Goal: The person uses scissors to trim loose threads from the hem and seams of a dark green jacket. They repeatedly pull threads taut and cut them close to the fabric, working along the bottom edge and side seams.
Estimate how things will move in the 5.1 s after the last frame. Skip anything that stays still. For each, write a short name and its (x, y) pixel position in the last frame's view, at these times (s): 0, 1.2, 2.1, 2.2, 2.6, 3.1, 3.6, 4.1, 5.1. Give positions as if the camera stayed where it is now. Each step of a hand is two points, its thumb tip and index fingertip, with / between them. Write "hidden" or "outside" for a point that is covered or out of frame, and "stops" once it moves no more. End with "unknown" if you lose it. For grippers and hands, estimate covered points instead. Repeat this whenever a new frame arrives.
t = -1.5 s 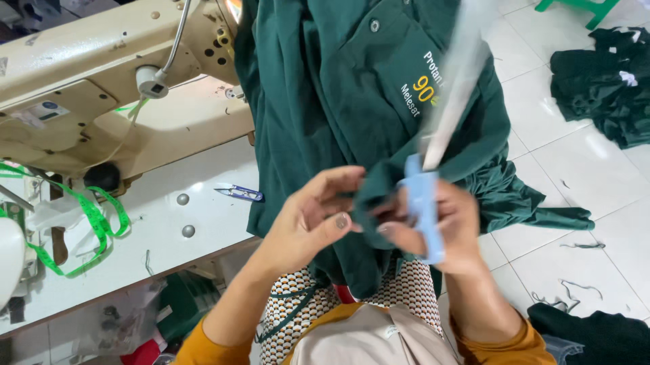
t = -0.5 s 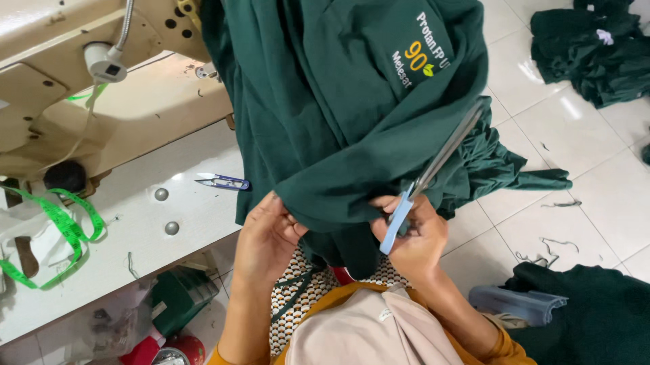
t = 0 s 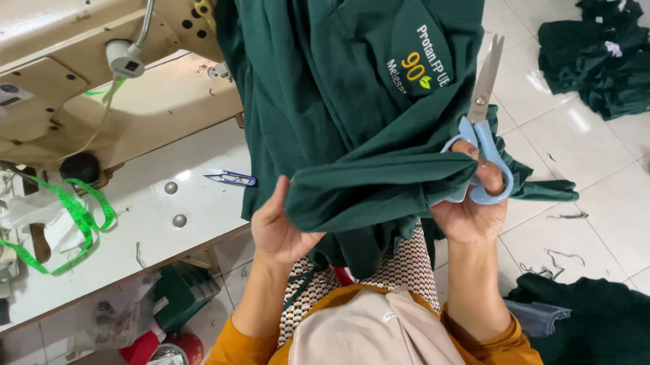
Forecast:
large scissors with light blue handles: (478, 114) (500, 135) (484, 148) (485, 149) (474, 150) (423, 39) (313, 15) (420, 150) (468, 177)
dark green embroidered jacket: (347, 120) (356, 128) (355, 127) (355, 127) (355, 123) (350, 129) (334, 101) (349, 111) (341, 107)
left hand: (284, 192)/(311, 181) (274, 183)/(293, 171) (270, 196)/(330, 157) (273, 197)/(330, 157) (313, 221)/(339, 202) outside/(309, 364) (267, 207)/(284, 174) (298, 161)/(304, 125) (342, 193)/(338, 135)
right hand: (480, 169)/(474, 159) (438, 209)/(458, 193) (422, 222)/(443, 203) (421, 223)/(440, 203) (423, 211)/(437, 194) (415, 153)/(389, 113) (297, 101)/(313, 92) (372, 215)/(390, 205) (399, 234)/(417, 228)

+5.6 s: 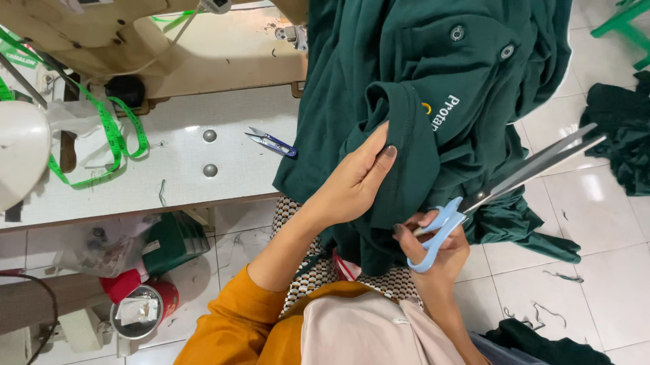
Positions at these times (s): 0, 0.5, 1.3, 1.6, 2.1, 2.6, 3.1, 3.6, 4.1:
large scissors with light blue handles: (475, 200) (498, 222) (495, 148) (466, 247) (428, 278) (416, 280) (413, 274) (414, 273) (409, 270)
left hand: (392, 155)/(406, 122) (387, 186)/(390, 151) (388, 207)/(383, 202) (387, 217)/(393, 184) (388, 223)/(385, 208) (383, 228)/(385, 217) (385, 231)/(391, 218) stops
right hand: (398, 237)/(420, 232) (420, 247)/(438, 246) (430, 198)/(446, 193) (428, 288)/(443, 281) (415, 309)/(439, 307) (404, 316)/(423, 311) (398, 300)/(417, 303) (396, 296)/(416, 306) (393, 294)/(411, 312)

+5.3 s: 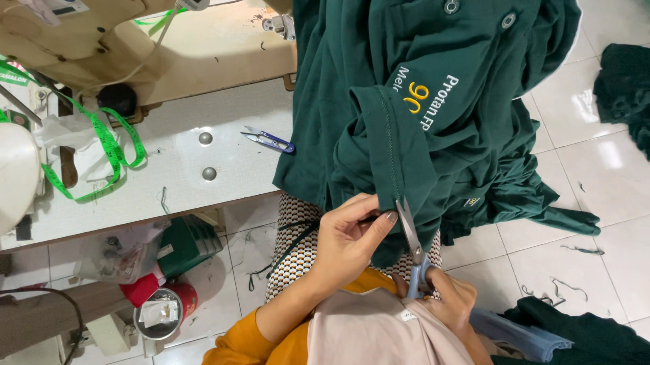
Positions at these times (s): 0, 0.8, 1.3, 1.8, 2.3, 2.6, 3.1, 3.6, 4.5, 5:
large scissors with light blue handles: (417, 253) (415, 247) (412, 246) (412, 242) (413, 240) (412, 240) (416, 234) (412, 235) (419, 231) (417, 229)
left hand: (394, 222)/(400, 206) (392, 220)/(399, 207) (387, 217)/(393, 199) (386, 215)/(393, 196) (381, 208)/(386, 188) (382, 206)/(387, 183) (387, 208)/(392, 182) (380, 198)/(386, 181) (382, 202)/(390, 193) (377, 198)/(384, 186)
right hand: (400, 279)/(424, 293) (390, 279)/(424, 288) (394, 274)/(415, 278) (386, 278)/(421, 277) (398, 271)/(418, 276) (386, 278)/(427, 284) (395, 268)/(426, 277) (386, 276)/(424, 280) (407, 258)/(433, 273) (396, 265)/(434, 268)

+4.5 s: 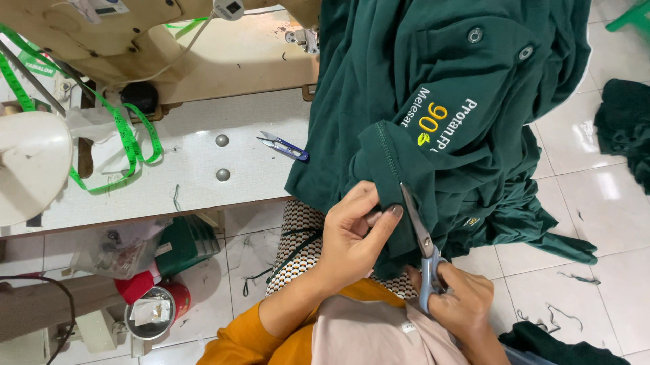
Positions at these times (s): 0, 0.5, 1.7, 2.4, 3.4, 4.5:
large scissors with light blue handles: (427, 246) (425, 245) (430, 247) (434, 248) (432, 262) (435, 270)
left hand: (397, 215)/(405, 207) (392, 210)/(400, 199) (399, 215)/(408, 198) (405, 223)/(414, 215) (411, 230)/(397, 244) (422, 242)/(417, 248)
right hand: (413, 272)/(438, 289) (403, 279)/(440, 284) (407, 284)/(445, 284) (419, 272)/(444, 281) (416, 290)/(441, 300) (411, 301)/(442, 310)

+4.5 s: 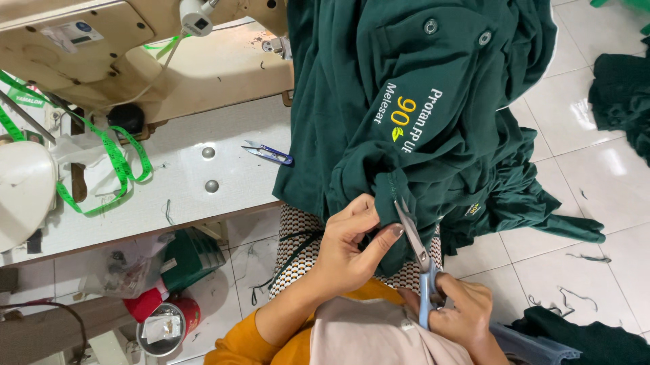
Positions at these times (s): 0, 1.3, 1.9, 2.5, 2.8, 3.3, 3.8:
large scissors with light blue handles: (425, 261) (592, 97) (547, 156) (507, 305) (526, 287) (436, 250) (441, 273)
dark green embroidered jacket: (405, 115) (408, 116) (408, 104) (412, 101) (413, 102) (403, 108) (406, 113)
left hand: (400, 232)/(396, 239) (414, 292)/(448, 244) (396, 221)/(414, 166) (400, 185)/(380, 112) (399, 174)/(401, 144) (389, 189)/(397, 175) (386, 207)/(363, 183)
right hand: (404, 293)/(434, 299) (488, 177)/(500, 149) (496, 238)/(504, 206) (525, 359)/(521, 344) (535, 356)/(509, 306) (448, 326)/(436, 295) (437, 336)/(446, 313)

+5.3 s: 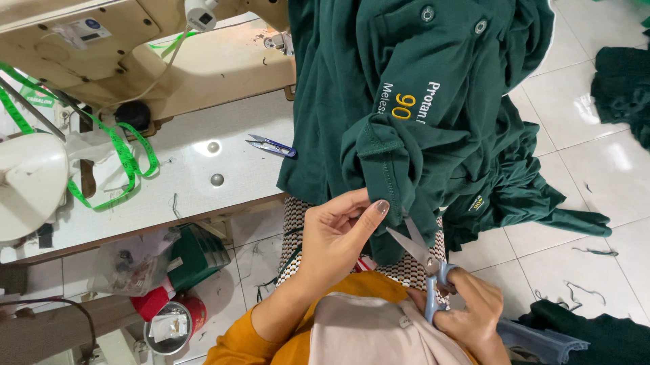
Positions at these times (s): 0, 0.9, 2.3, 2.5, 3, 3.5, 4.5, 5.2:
left hand: (385, 214)/(390, 198) (391, 213)/(395, 201) (393, 229)/(400, 222) (395, 229)/(401, 232) (398, 230)/(405, 233) (402, 229)/(402, 240) (401, 233)/(407, 227) (401, 225)/(401, 228)
right hand: (407, 294)/(444, 295) (407, 285)/(439, 289) (406, 284)/(439, 282) (410, 282)/(438, 277) (406, 286)/(438, 283) (411, 282)/(437, 284) (405, 284)/(434, 274) (398, 288)/(434, 285)

